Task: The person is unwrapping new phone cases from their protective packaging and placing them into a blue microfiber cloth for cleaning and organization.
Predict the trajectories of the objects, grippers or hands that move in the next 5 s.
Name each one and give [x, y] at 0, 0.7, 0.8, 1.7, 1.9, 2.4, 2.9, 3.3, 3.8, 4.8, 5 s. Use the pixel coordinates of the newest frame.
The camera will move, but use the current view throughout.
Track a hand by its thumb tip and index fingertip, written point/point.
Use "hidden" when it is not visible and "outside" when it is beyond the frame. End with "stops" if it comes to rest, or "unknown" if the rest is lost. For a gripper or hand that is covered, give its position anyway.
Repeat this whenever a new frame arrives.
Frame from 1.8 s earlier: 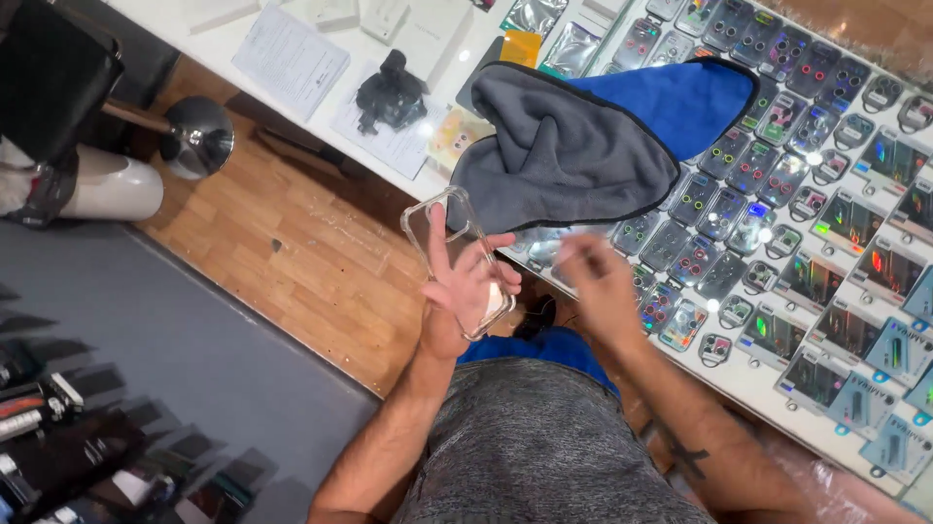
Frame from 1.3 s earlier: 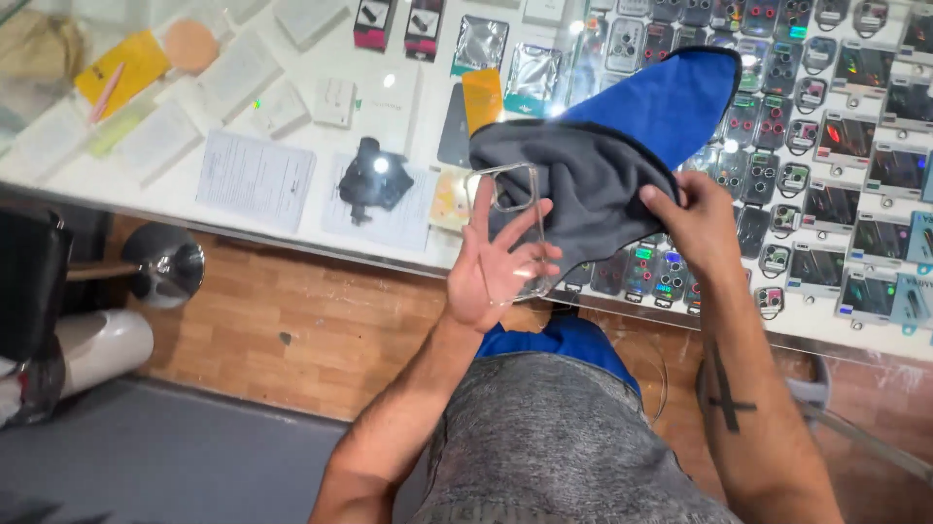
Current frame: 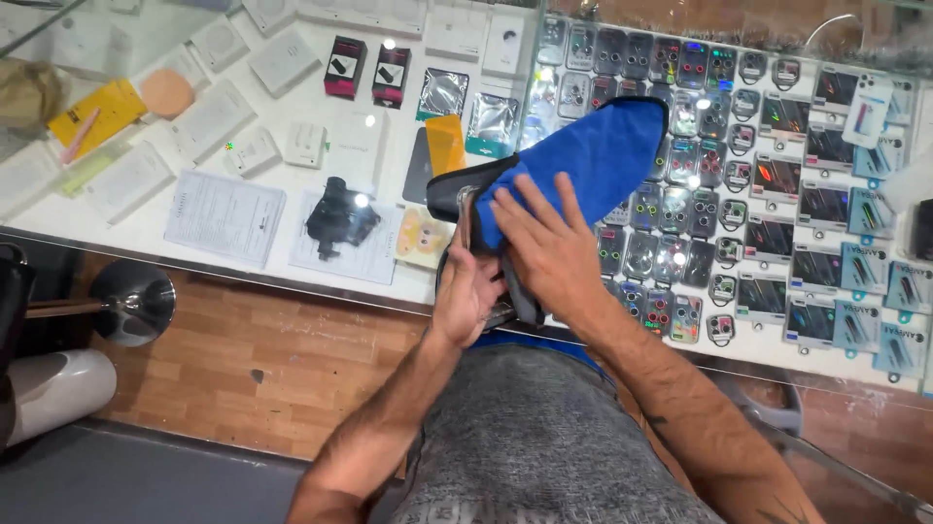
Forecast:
clear phone case: [475, 250] [465, 236] [476, 250] [485, 301] [492, 285] [499, 251] [480, 281] [494, 269] [484, 240] [569, 259] [592, 268]
blue and grey microfiber cloth: [554, 189] [555, 209] [553, 213] [551, 200] [553, 193] [555, 200] [548, 196] [554, 200] [561, 202] [532, 197] [532, 197]
left hand: [456, 243]/[468, 198] [433, 226]/[447, 203] [454, 233]/[464, 212] [478, 264]/[503, 240] [483, 274]/[483, 222] [470, 247]/[472, 200] [480, 269]/[487, 215] [475, 268]/[488, 212] [449, 240]/[455, 191] [564, 282]/[558, 237] [594, 301]/[587, 251]
right hand: [510, 234]/[490, 202] [577, 277]/[562, 290] [601, 251]/[580, 255] [507, 270]/[489, 242] [516, 226]/[508, 207] [496, 299]/[483, 276] [510, 235]/[504, 211] [534, 247]/[527, 215] [563, 264]/[545, 232] [559, 328]/[588, 254] [582, 331]/[614, 261]

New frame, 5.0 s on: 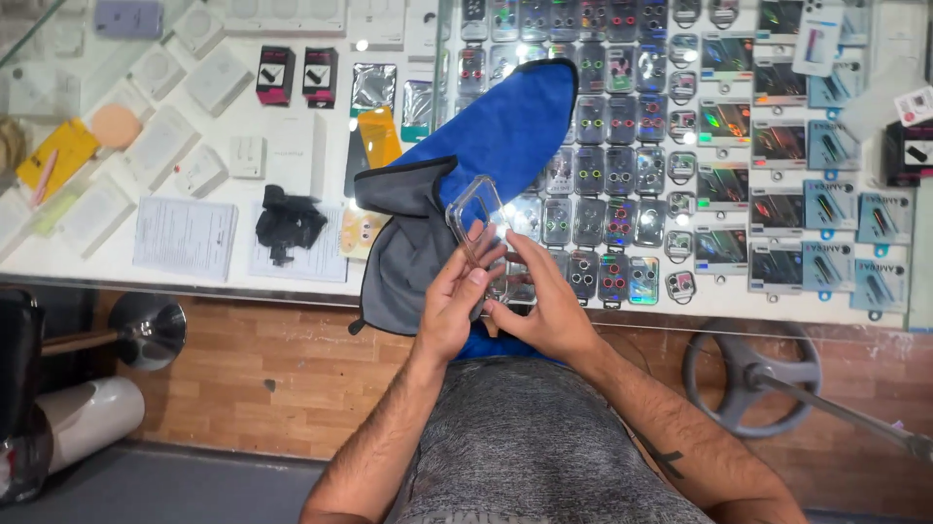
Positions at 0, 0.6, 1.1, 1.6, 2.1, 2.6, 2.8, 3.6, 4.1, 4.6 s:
clear phone case: [484, 240] [530, 268] [567, 353] outside outside outside outside outside hidden hidden
left hand: [482, 272]/[477, 224] [494, 272]/[498, 260] [543, 348]/[551, 334] [613, 431]/[631, 410] [687, 462]/[696, 422] [713, 462]/[725, 428] [717, 467]/[731, 433] [719, 483]/[731, 446] [725, 490]/[731, 447] [702, 475]/[708, 431]
right hand: [486, 303]/[507, 230] [525, 328]/[558, 293] [549, 390]/[574, 379] outside outside outside outside outside outside outside

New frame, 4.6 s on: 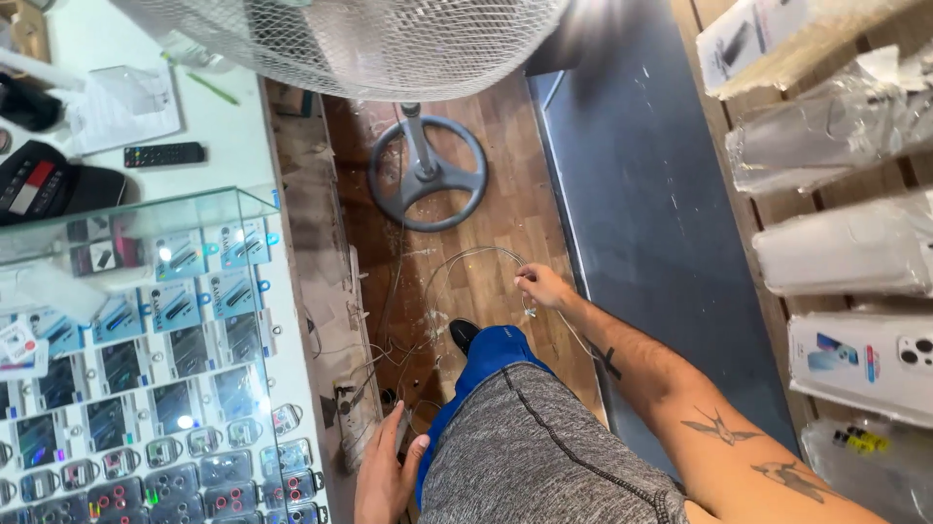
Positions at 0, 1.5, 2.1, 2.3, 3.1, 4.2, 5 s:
clear phone case: hidden [568, 194] outside outside outside hidden hidden
left hand: [426, 433]/[399, 401] [435, 436]/[418, 402] outside outside outside outside outside
right hand: [516, 279]/[517, 277] [573, 212]/[567, 233] outside outside outside outside outside

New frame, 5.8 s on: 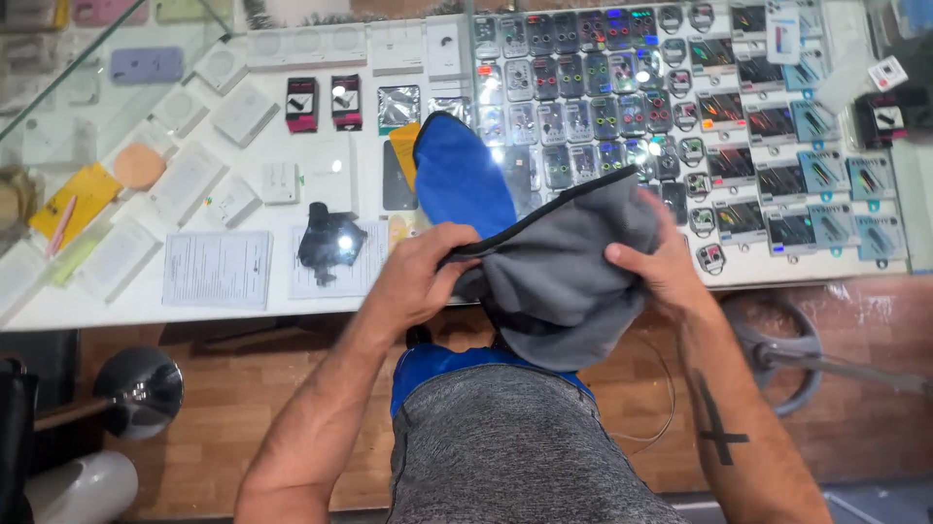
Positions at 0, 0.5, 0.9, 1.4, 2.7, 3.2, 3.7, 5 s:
blue and grey microfiber cloth: [539, 247] [476, 273] [317, 394] [333, 448] [369, 423] [399, 408] [381, 388] [461, 397]
left hand: [475, 258]/[481, 242] [300, 338]/[283, 305] outside [237, 497]/[221, 491] [232, 444]/[240, 431] [272, 398]/[276, 392] [375, 460]/[379, 413] [418, 409]/[419, 388]
right hand: [601, 249]/[639, 188] [700, 248]/[744, 120] [489, 370]/[465, 360] [433, 396]/[426, 379] [506, 391]/[496, 378] [510, 368]/[507, 359] [404, 450]/[406, 432] [526, 458]/[515, 451]

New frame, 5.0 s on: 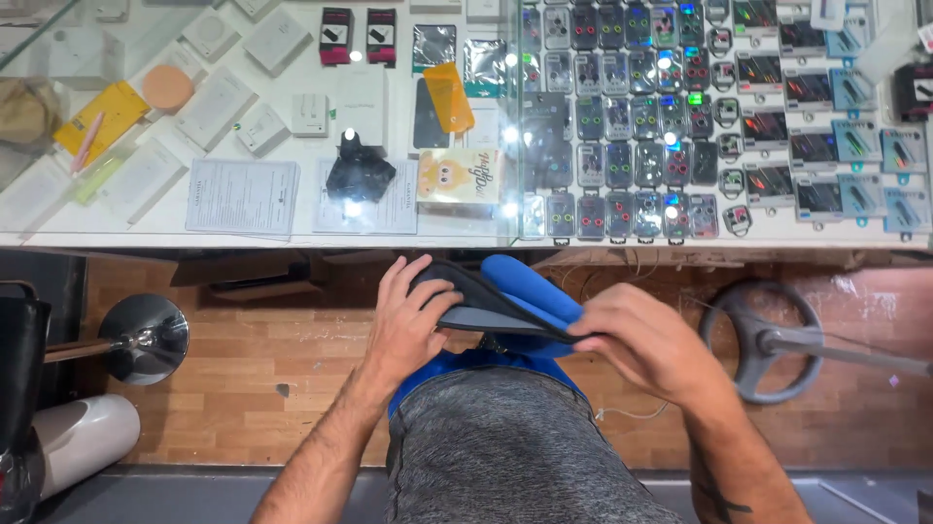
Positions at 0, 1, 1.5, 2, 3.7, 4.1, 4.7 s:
blue and grey microfiber cloth: [503, 303] [456, 6] outside [318, 72] hidden hidden hidden
right hand: [580, 337]/[569, 330] outside [454, 63]/[452, 55] [391, 191]/[392, 186] [594, 440]/[591, 435] [524, 510]/[523, 508] [557, 482]/[556, 479]

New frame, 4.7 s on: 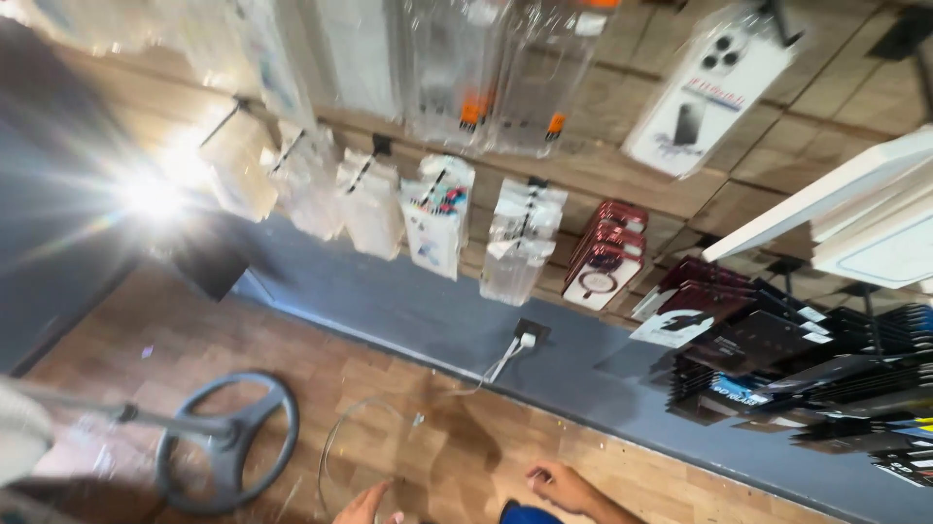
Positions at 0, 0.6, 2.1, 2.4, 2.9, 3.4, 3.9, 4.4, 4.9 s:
bunch of white packaged phone cases: [707, 95] [707, 95] [707, 95] [693, 101] [714, 105] [720, 123] [751, 147] [615, 234] [439, 325]
left hand: [403, 512]/[391, 478] [457, 459]/[449, 433] [413, 413]/[419, 391] [421, 411]/[426, 390] [420, 417]/[425, 394] [423, 416]/[428, 395] [420, 416]/[426, 396] [424, 382]/[436, 369] [414, 323]/[429, 288]
right hand: [531, 483]/[527, 480] [542, 445]/[542, 442] [732, 44]/[774, 33] [668, 67]/[815, 25] [661, 92]/[804, 44] [668, 118]/[820, 50] [696, 136]/[855, 53] [558, 227]/[665, 168] [425, 300]/[476, 270]

